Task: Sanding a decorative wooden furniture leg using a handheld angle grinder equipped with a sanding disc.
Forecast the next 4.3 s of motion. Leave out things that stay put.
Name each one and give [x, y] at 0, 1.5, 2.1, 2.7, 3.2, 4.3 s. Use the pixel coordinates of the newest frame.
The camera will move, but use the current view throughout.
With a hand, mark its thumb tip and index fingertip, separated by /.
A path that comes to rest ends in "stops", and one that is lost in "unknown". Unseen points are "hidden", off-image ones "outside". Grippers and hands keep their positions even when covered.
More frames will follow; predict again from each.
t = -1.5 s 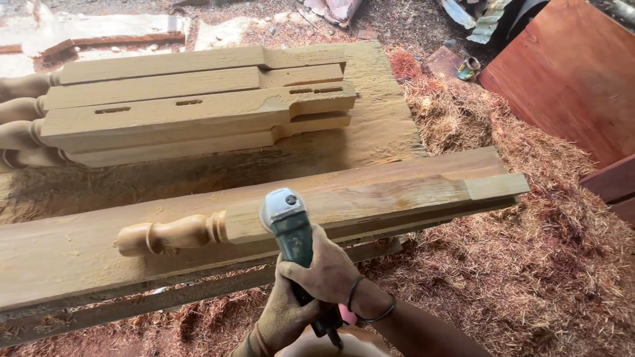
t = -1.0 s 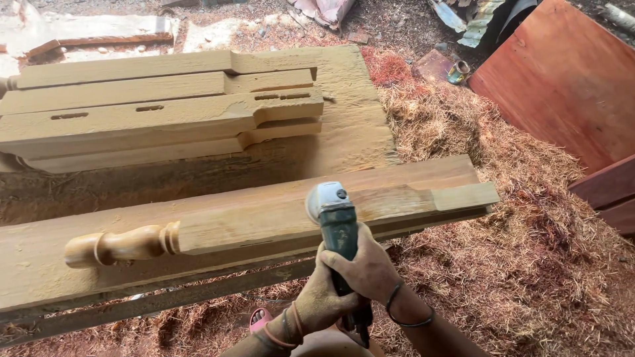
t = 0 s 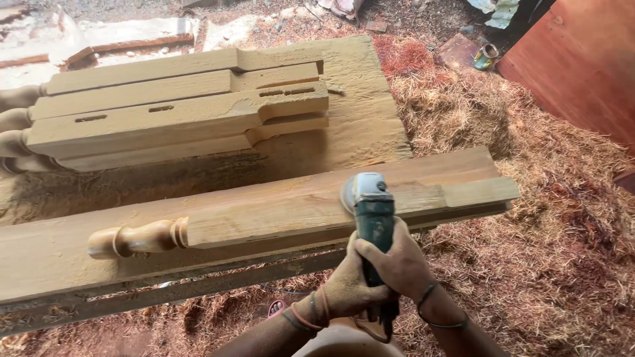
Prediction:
green and silver angle grinder: [375, 231] [271, 253] [374, 234] [425, 230] [367, 234] [308, 247]
left hand: [391, 289]/[373, 227] [290, 312]/[277, 255] [399, 293]/[371, 231] [444, 288]/[419, 223] [387, 293]/[368, 231] [326, 307]/[311, 245]
right hand: [358, 245]/[377, 226] [254, 279]/[278, 245] [360, 256]/[377, 225] [408, 247]/[423, 228] [352, 255]/[369, 228] [294, 269]/[316, 240]

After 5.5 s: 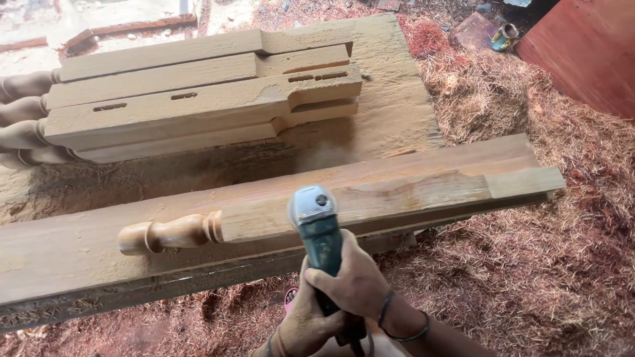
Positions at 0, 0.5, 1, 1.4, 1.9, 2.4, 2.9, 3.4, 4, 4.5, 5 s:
green and silver angle grinder: [323, 247] [246, 259] [322, 236] [394, 223] [483, 222] [432, 221] [380, 225] [448, 223] stops
left hand: [349, 311]/[324, 248] [279, 313]/[257, 263] [343, 294]/[319, 241] [416, 282]/[389, 225] [504, 283]/[483, 218] [458, 282]/[430, 220] [404, 283]/[378, 229] [471, 285]/[444, 226] [464, 285]/[435, 230] stops
right hand: [310, 273]/[327, 238] [231, 291]/[257, 254] [312, 262]/[330, 233] [385, 245]/[398, 222] [463, 238]/[476, 221] [418, 242]/[432, 214] [379, 249]/[387, 221] [437, 244]/[444, 223] [439, 245]/[447, 223] stops

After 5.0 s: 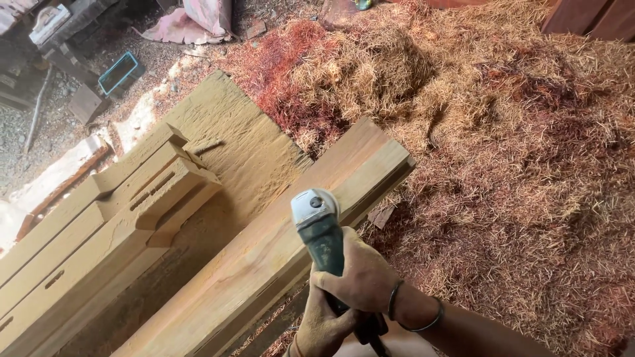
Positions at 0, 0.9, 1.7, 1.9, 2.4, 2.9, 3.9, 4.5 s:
green and silver angle grinder: [326, 248] [332, 252] [336, 250] [318, 255] [313, 254] [325, 248] [328, 245] [278, 275]
left hand: [361, 305]/[329, 252] [366, 311]/[336, 254] [369, 306]/[338, 253] [358, 307]/[326, 257] [352, 305]/[322, 253] [359, 305]/[330, 247] [363, 299]/[330, 243] [319, 309]/[292, 271]
right hand: [317, 279]/[332, 247] [322, 285]/[337, 248] [326, 282]/[342, 248] [314, 286]/[328, 251] [307, 285]/[325, 249] [315, 279]/[333, 245] [316, 275]/[333, 236] [268, 309]/[283, 268]

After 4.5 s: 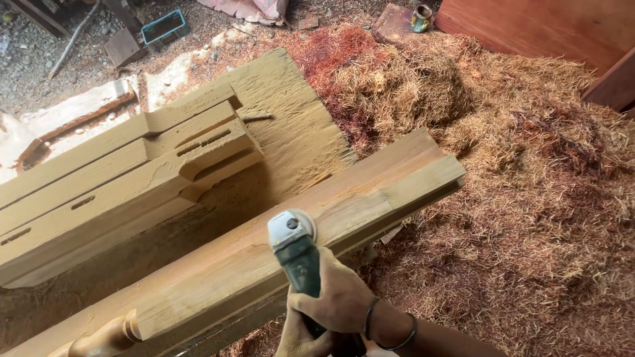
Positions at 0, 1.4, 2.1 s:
green and silver angle grinder: [304, 270] [345, 272] [275, 301]
left hand: [337, 312]/[312, 269] [372, 339]/[343, 270] [320, 352]/[287, 296]
right hand: [296, 301]/[311, 264] [332, 301]/[349, 262] [264, 341]/[280, 299]

